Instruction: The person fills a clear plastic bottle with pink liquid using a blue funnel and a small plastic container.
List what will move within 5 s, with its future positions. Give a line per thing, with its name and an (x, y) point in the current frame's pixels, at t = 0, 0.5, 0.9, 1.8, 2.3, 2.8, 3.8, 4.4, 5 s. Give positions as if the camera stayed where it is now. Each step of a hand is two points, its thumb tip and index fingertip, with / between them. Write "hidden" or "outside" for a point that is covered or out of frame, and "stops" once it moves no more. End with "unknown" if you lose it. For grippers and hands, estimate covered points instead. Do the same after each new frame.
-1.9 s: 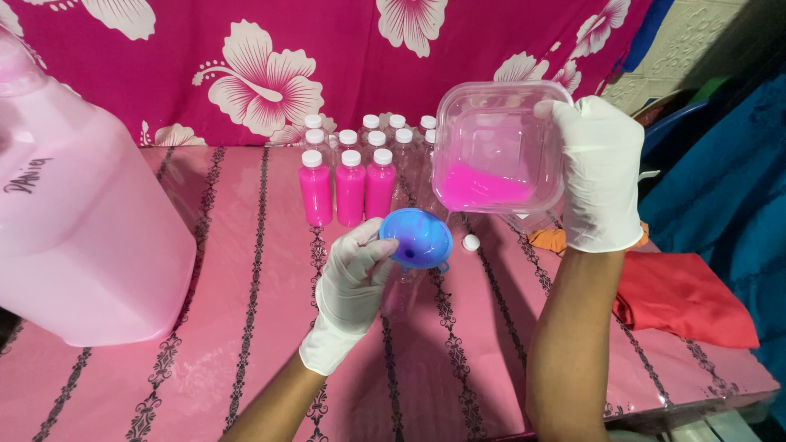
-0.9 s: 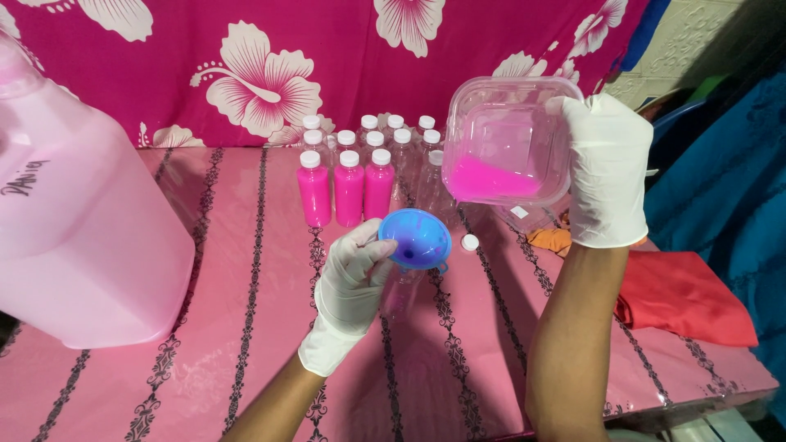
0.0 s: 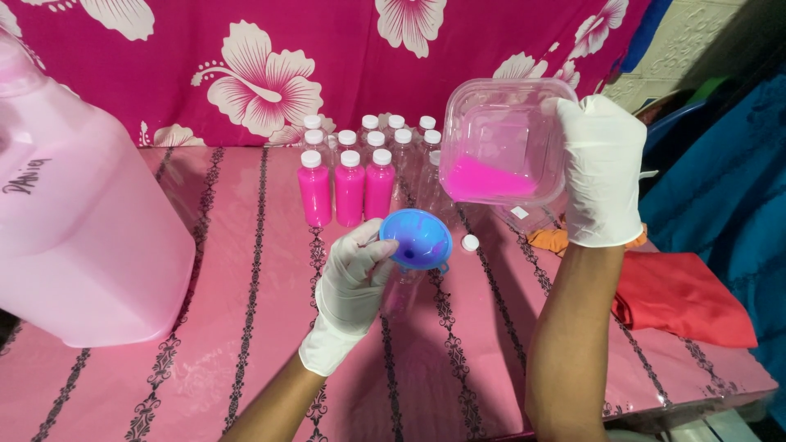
clear square plastic container: (507, 142) (503, 144) (502, 144) (486, 145) (495, 143) (500, 143) (506, 146) (497, 147) (492, 148)
right hand: (555, 103)/(568, 131) (549, 109)/(561, 136) (548, 107)/(560, 134) (533, 104)/(545, 130) (540, 106)/(551, 131) (542, 111)/(553, 136) (549, 114)/(560, 138) (539, 118)/(549, 143) (535, 116)/(546, 139)

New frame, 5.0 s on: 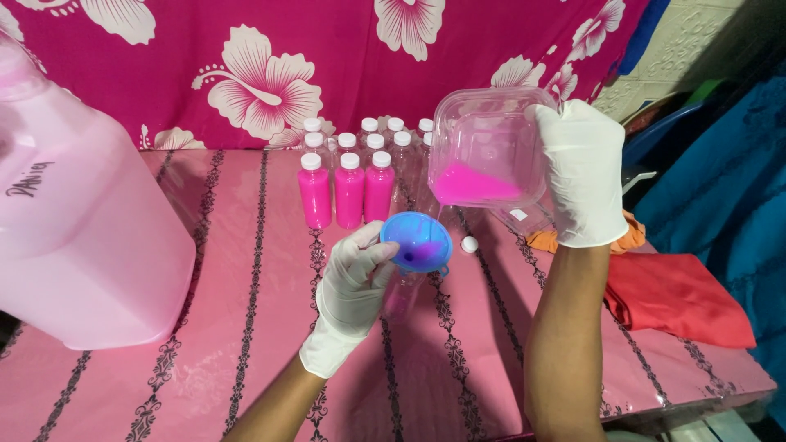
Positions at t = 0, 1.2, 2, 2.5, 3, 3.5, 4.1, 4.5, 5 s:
clear square plastic container: (491, 149) (463, 151) (461, 151) (474, 149) (482, 148) (492, 148) (502, 148) (506, 149) (510, 152)
left hand: (392, 248)/(381, 264) (394, 248)/(384, 265) (401, 257)/(401, 246) (395, 248)/(389, 261) (395, 246)/(384, 263) (398, 250)/(391, 257) (402, 254)/(402, 245) stops
right hand: (533, 117)/(545, 140) (509, 117)/(520, 139) (503, 119)/(517, 140) (514, 115)/(530, 138) (521, 115)/(537, 137) (527, 117)/(544, 140) (535, 112)/(552, 136) (537, 112)/(553, 136) (541, 119)/(557, 143)

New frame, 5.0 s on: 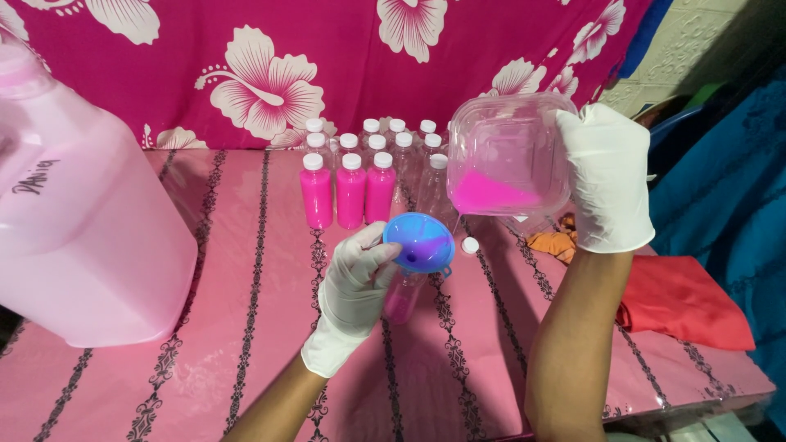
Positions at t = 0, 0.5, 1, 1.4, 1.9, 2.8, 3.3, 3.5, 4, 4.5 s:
clear square plastic container: (512, 156) (510, 161) (498, 167) (485, 170) (468, 170) (446, 168) (443, 166) stops
left hand: (403, 256)/(404, 245) (405, 254)/(406, 243) (406, 254)/(407, 244) (404, 257)/(403, 249) (400, 251)/(393, 242) stops
right hand: (543, 123)/(559, 147) (542, 125)/(558, 150) (536, 125)/(553, 150) (526, 123)/(543, 149) (511, 124)/(529, 149) (492, 127)/(512, 155) (487, 122)/(503, 151) (485, 124)/(501, 152) stops

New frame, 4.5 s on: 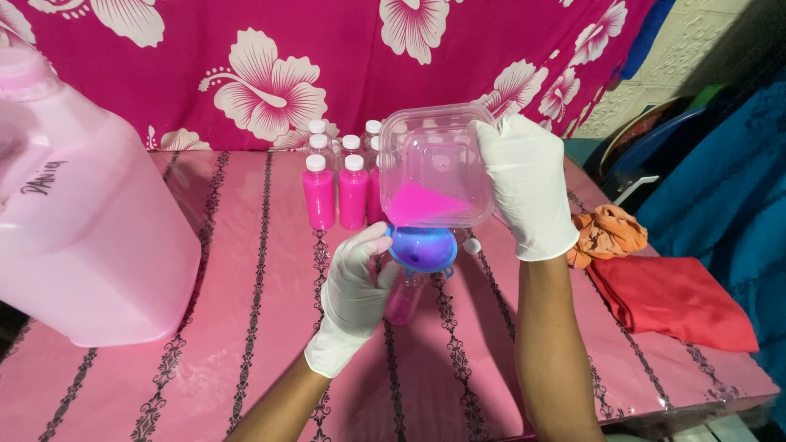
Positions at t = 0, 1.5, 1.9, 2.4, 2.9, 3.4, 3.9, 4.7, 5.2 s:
left hand: (404, 254)/(391, 240) (403, 254)/(393, 240) (403, 250)/(382, 270) (402, 252)/(389, 267) (400, 254)/(388, 265) (394, 260)/(386, 273) (390, 262)/(386, 273) (397, 257)/(386, 273) (391, 259)/(391, 260)
right hand: (485, 127)/(500, 152) (482, 130)/(494, 154) (480, 132)/(491, 155) (478, 134)/(488, 156) (477, 134)/(486, 155) (478, 142)/(489, 157) (479, 130)/(490, 153) (481, 127)/(492, 149) (487, 126)/(500, 149)

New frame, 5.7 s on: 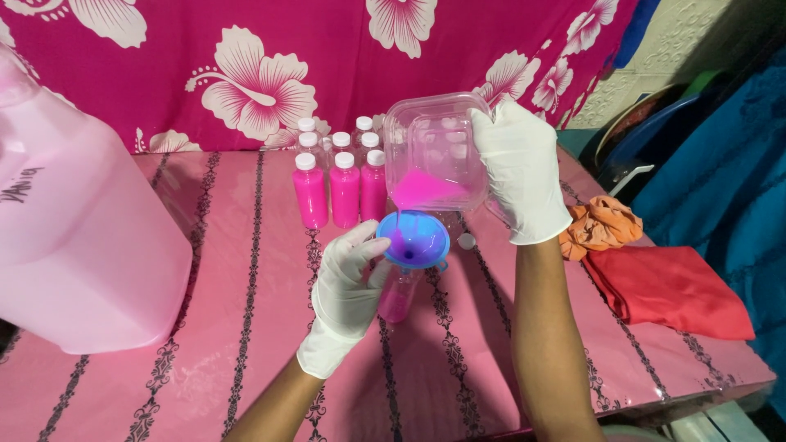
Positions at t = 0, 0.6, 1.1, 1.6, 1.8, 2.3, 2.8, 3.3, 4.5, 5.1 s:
clear square plastic container: (440, 152) (444, 151) (439, 151) (434, 151) (435, 150) (445, 146) (455, 143) (460, 141) (476, 141) (481, 144)
left hand: (380, 249)/(377, 260) (378, 249)/(376, 259) (379, 248)/(377, 258) (384, 249)/(378, 264) (385, 249)/(385, 249) (384, 251)/(389, 242) stops
right hand: (477, 114)/(494, 136) (481, 113)/(497, 134) (478, 114)/(492, 134) (473, 113)/(492, 140) (478, 110)/(491, 136) (487, 109)/(501, 132) (496, 105)/(510, 127) (500, 107)/(514, 129) (516, 102)/(533, 127) (521, 116)/(536, 129)

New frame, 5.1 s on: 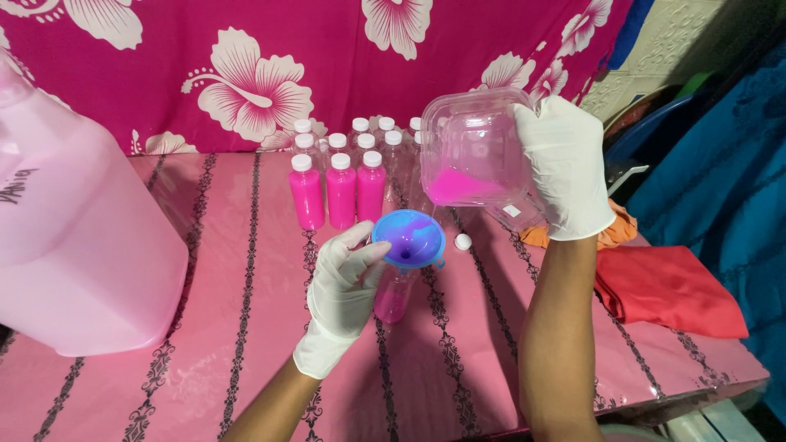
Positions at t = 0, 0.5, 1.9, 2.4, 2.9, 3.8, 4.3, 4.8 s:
clear square plastic container: (478, 147) (481, 149) (485, 158) (481, 166) (474, 172) (436, 166) (430, 154) (457, 146)
left hand: (382, 253)/(387, 246) (381, 252)/(386, 245) (384, 252)/(388, 245) (383, 252)/(388, 245) (377, 256)/(371, 265) (384, 254)/(377, 238) stops
right hand: (518, 120)/(533, 132) (518, 120)/(531, 131) (520, 123)/(530, 134) (525, 126)/(531, 139) (524, 122)/(526, 139) (488, 126)/(500, 143) (478, 116)/(494, 140) (499, 108)/(512, 128)

